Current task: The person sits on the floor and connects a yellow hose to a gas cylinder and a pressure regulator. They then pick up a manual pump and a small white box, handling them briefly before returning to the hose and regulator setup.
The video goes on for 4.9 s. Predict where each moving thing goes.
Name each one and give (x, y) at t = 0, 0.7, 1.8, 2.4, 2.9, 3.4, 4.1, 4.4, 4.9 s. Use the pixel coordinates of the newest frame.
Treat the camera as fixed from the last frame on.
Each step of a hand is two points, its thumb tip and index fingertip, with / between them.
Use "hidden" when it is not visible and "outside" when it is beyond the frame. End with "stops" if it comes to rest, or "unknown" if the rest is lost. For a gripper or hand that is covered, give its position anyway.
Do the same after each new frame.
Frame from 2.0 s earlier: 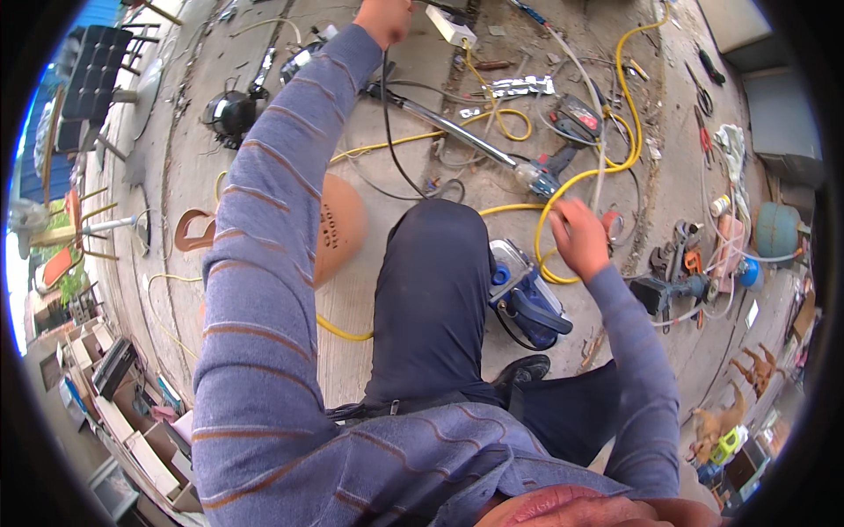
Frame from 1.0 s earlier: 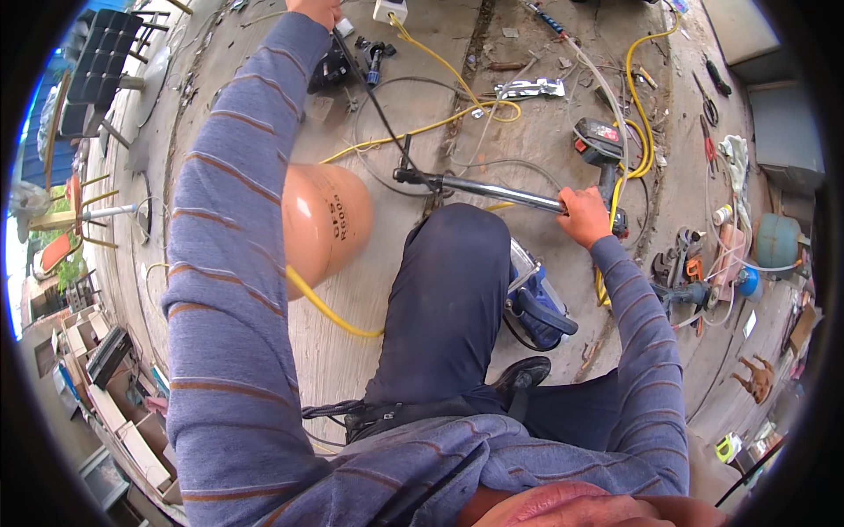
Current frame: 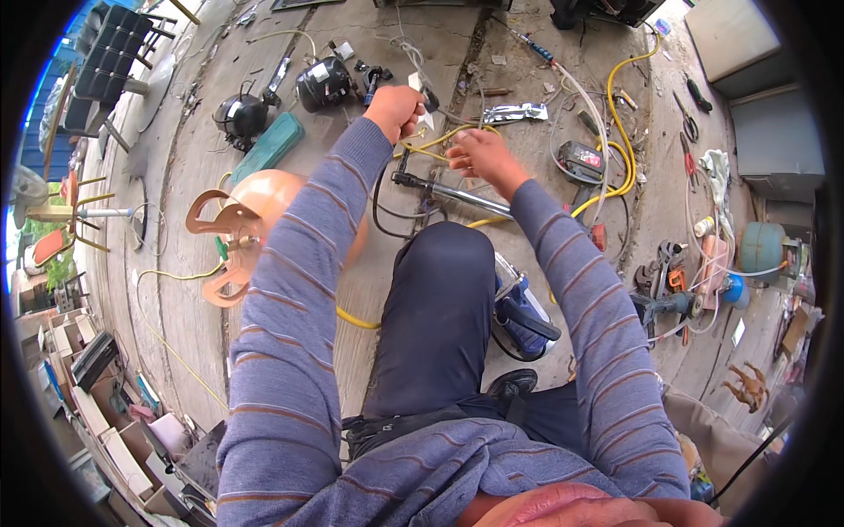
white power strip with yellow cord: (421, 99) (439, 87) (416, 52) (369, 75) (397, 79) (400, 75) (415, 64) (414, 62) (424, 67)
black power cord with plug: (380, 178) (463, 124) (416, 104) (433, 131) (424, 149) stops
thin white cord with plug: (411, 55) (411, 55) (411, 55) (411, 55) (403, 34) (411, 34) (427, 31) (429, 29) hidden
left hand: (424, 95)/(419, 104) (459, 100)/(459, 113) (428, 56)/(434, 71) (376, 67)/(385, 75) (398, 70)/(414, 82) (416, 73)/(412, 83) (426, 63)/(422, 73) (424, 61)/(422, 72) (427, 70)/(425, 79)
right hand: (458, 139)/(455, 145) (472, 123)/(478, 111) (427, 59)/(443, 72) (509, 90)/(513, 88) (409, 61)/(426, 71) (418, 53)/(432, 56) (430, 47)/(444, 51) (432, 45)/(444, 47) (438, 52)/(451, 53)

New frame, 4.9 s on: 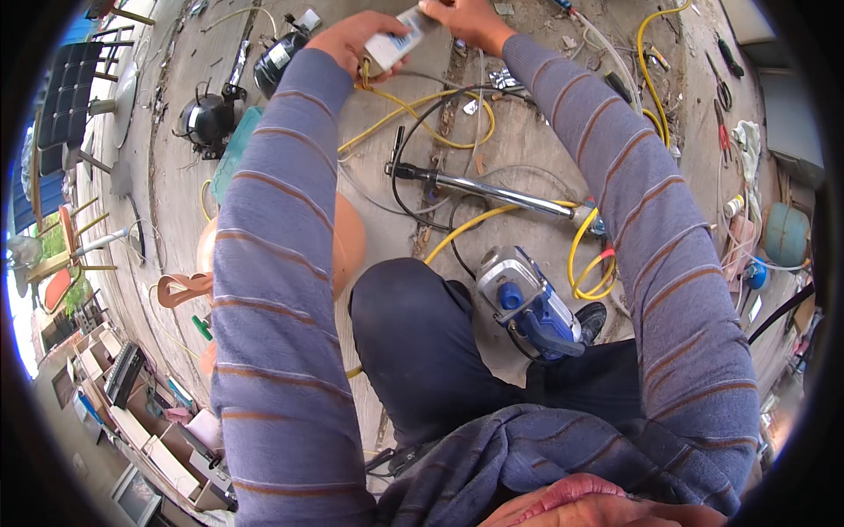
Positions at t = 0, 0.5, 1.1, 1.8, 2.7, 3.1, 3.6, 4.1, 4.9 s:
white power strip with yellow cord: (400, 38) (359, 82) (153, 263) hidden hidden hidden hidden hidden hidden
chrome manual pump with black handle: (483, 187) (483, 187) (483, 187) (491, 198) (476, 177) (478, 178) (492, 192) (506, 199) (506, 199)
left hand: (408, 34)/(407, 46) (361, 91)/(359, 97) outside unknown
right hand: (420, 9)/(438, 6) (441, 98)/(445, 81) outside (558, 252)/(559, 248) (528, 206)/(531, 206) (521, 201)/(526, 203) (556, 211)/(558, 211) (588, 294)/(593, 287) (569, 407)/(582, 380)

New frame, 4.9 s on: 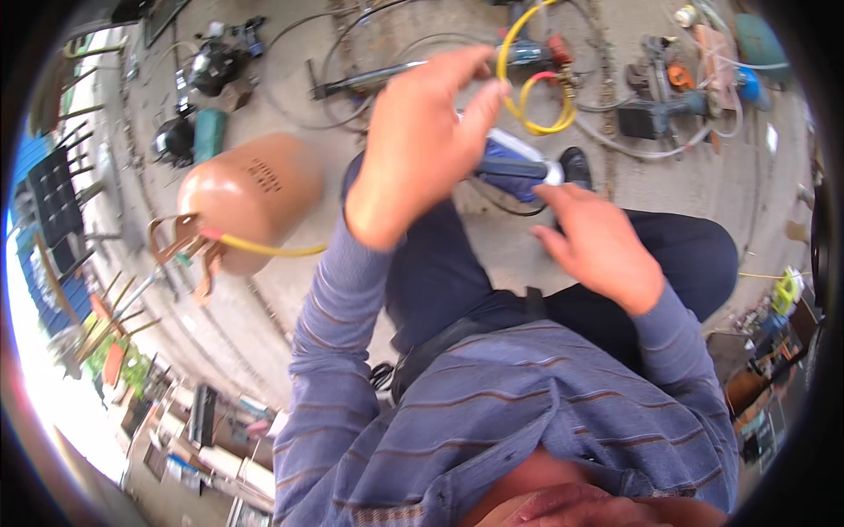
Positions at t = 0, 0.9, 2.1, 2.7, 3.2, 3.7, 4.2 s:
brass regulator with red pressure gauge: (563, 63) (563, 63) (563, 64) (580, 61) (615, 34) (597, 22) (559, 21)
yellow gas hose with red ends: (506, 92) (506, 92) (506, 92) (379, 150) (405, 173) (517, 126) (480, 119)
left hand: (493, 86)/(482, 52) (226, 247)/(212, 228) (184, 254)/(170, 245) (192, 236)/(183, 236) (182, 246)/(187, 261) (438, 54)/(429, 45) (566, 48)/(562, 58)
right hand: (548, 231)/(549, 194) (589, 211)/(587, 182) (567, 93)/(577, 80) (585, 80)/(584, 67) (610, 66)/(618, 49) (600, 60)/(611, 37) (606, 38)/(591, 38)

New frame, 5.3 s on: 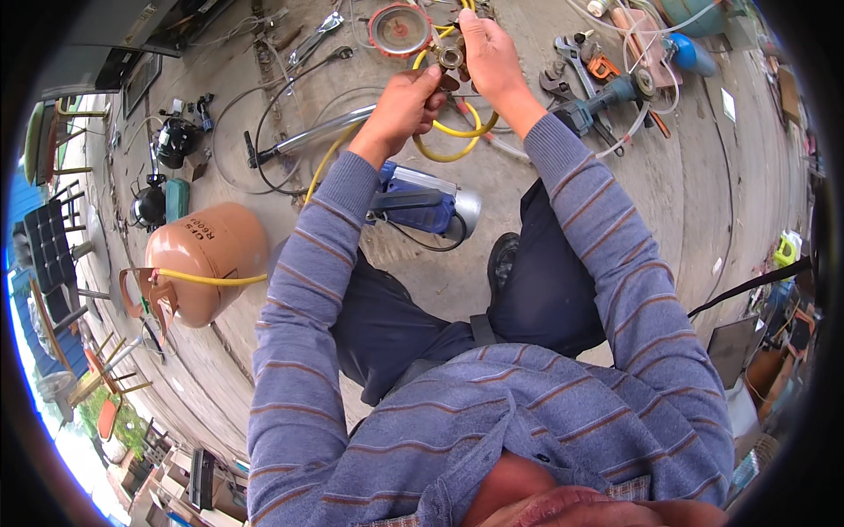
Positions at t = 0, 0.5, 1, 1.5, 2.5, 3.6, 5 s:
brass regulator with red pressure gauge: (427, 46) (426, 36) (423, 53) (418, 65) (409, 80) (407, 75) (390, 79)
yellow gas hose with red ends: (330, 154) (334, 153) (334, 154) (313, 159) stops
left hand: (438, 66)/(455, 89) (441, 67)/(441, 74) (442, 81)/(448, 94) (417, 70)/(407, 56) (416, 76)/(407, 62) (402, 81)/(384, 59) (384, 80)/(371, 68)
right hand: (463, 15)/(458, 40) (467, 12)/(456, 43) (461, 22)/(450, 48) (458, 39)/(446, 57) (432, 71)/(438, 76) (444, 64)/(441, 62) (434, 68)/(424, 56)

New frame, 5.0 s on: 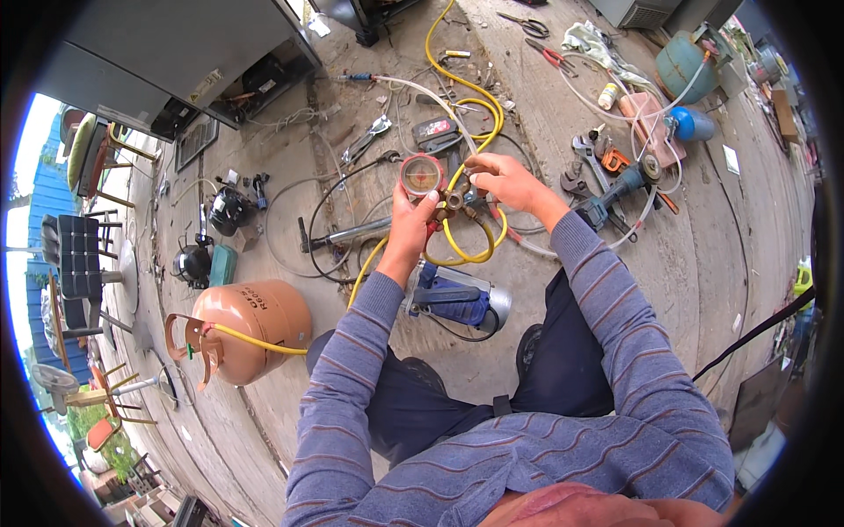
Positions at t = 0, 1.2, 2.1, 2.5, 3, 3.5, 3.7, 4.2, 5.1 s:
brass regulator with red pressure gauge: (438, 188) (424, 185) (464, 147) (481, 142) (492, 138) (487, 138) (494, 140) (491, 147) (473, 192)
yellow gas hose with red ends: (371, 260) (441, 246) (381, 259) (394, 246) (407, 239) (397, 244) (403, 242) (392, 247) (369, 258)
green cylinder valve knob: (190, 350) hidden (189, 354) (181, 349) (186, 343) (173, 355) (184, 348) stops
left hand: (434, 190)/(422, 177) (397, 200)/(383, 183) (178, 331)/(190, 349) (174, 343)/(175, 361) (182, 335)/(182, 347) (180, 344)/(185, 354) (185, 342)/(195, 354) stops
right hand: (475, 180)/(465, 168) (458, 150)/(453, 173) (494, 126)/(482, 151) (510, 122)/(493, 147) (527, 119)/(505, 144) (528, 119)/(505, 145) (530, 120)/(508, 146) (525, 127)/(506, 153) (501, 173)/(493, 191)

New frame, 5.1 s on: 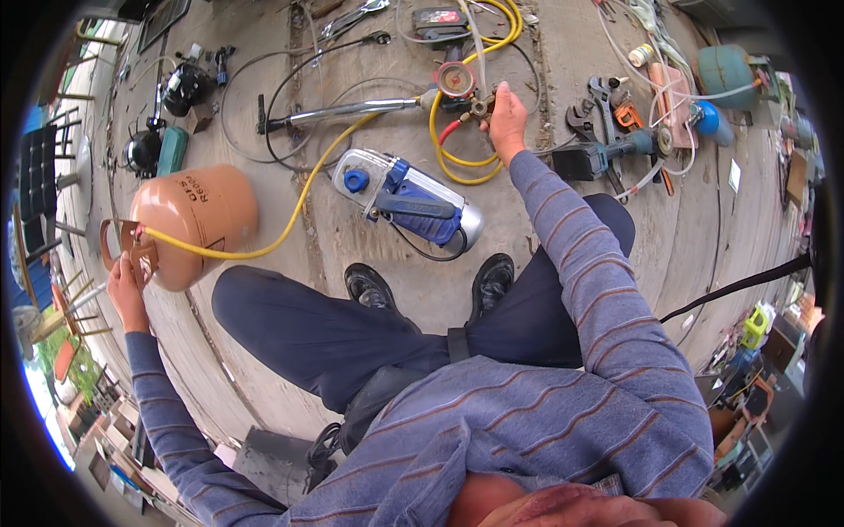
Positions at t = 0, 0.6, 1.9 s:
right hand: (504, 83)/(489, 100) (492, 92)/(481, 112) (567, 285)/(563, 275)

